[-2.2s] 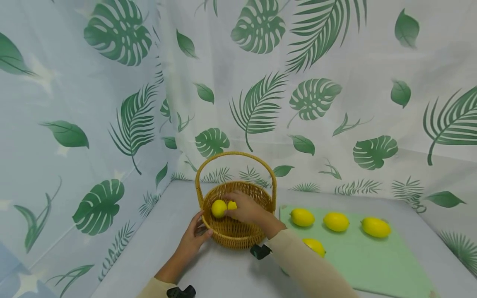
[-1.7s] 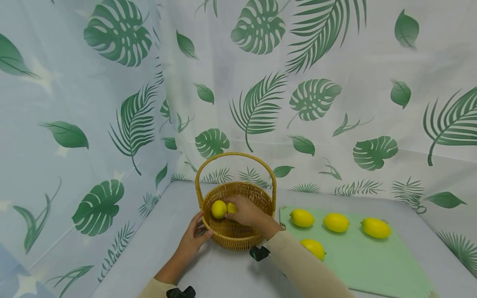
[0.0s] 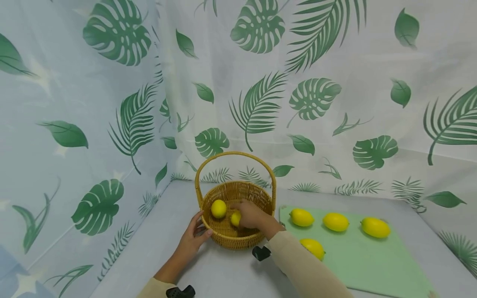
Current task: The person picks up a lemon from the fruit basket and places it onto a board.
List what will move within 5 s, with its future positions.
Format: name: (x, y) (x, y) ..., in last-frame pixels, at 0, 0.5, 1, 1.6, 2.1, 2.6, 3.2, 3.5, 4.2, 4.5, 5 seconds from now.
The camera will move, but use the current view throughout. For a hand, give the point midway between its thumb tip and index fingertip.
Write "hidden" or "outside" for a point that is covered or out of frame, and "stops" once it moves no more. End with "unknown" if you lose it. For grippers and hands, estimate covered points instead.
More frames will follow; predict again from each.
yellow lemon: (236, 219) (236, 217) (235, 218) (235, 218) (235, 217) (238, 215) (236, 214) (238, 214) (247, 216) (251, 217) (256, 216)
right hand: (242, 217) (244, 214) (243, 218) (244, 219) (244, 217) (246, 215) (244, 214) (245, 214) (253, 216) (258, 217) (263, 217)

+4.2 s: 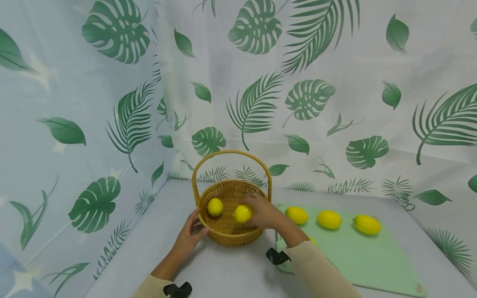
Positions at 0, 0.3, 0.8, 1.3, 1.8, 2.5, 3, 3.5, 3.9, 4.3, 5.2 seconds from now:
yellow lemon: (243, 214) (248, 215) (252, 214) (262, 216) (275, 219) (298, 223) (314, 227) (322, 232) (330, 238) (337, 244) (339, 249)
right hand: (250, 213) (254, 215) (259, 215) (269, 216) (281, 220) (303, 222) (318, 226) (326, 232) (333, 237) (340, 242) (343, 249)

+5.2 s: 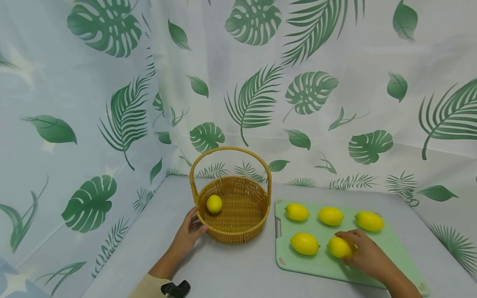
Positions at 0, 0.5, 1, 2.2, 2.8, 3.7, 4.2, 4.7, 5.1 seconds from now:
right hand: (344, 247) (345, 248) (343, 248) (343, 247) (342, 245) (335, 239) (334, 232) (313, 218) (297, 216)

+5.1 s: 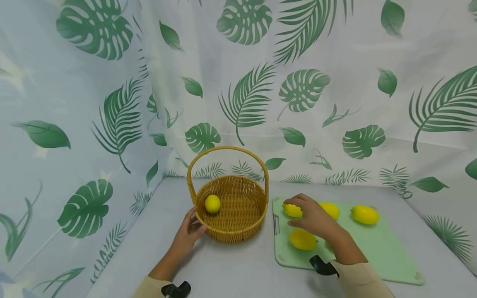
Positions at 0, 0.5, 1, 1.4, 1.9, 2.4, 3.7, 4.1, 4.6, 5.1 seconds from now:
right hand: (294, 213) (275, 212) (257, 209) (244, 204) (233, 200) (221, 197) (214, 207) (210, 210) (220, 207) (221, 205)

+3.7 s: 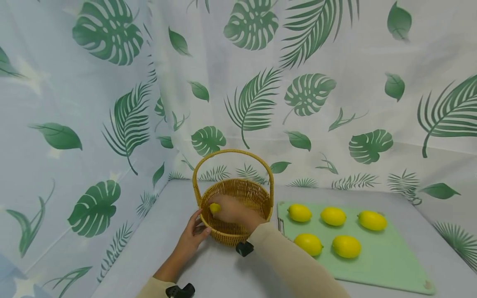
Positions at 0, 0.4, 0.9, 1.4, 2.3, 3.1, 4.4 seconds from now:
yellow lemon: (215, 209) (214, 212) (216, 210) (217, 211) (220, 213) (222, 214) (230, 216)
right hand: (219, 209) (215, 213) (225, 210) (226, 208) (227, 210) (228, 212) (236, 213)

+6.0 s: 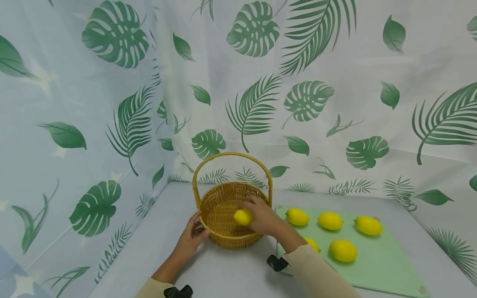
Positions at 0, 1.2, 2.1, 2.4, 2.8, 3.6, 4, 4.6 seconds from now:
yellow lemon: (243, 217) (259, 215) (279, 220) (286, 222) (296, 224) (319, 228) (331, 231) (347, 234)
right hand: (252, 216) (265, 216) (287, 220) (293, 221) (304, 224) (325, 228) (336, 232) (352, 234)

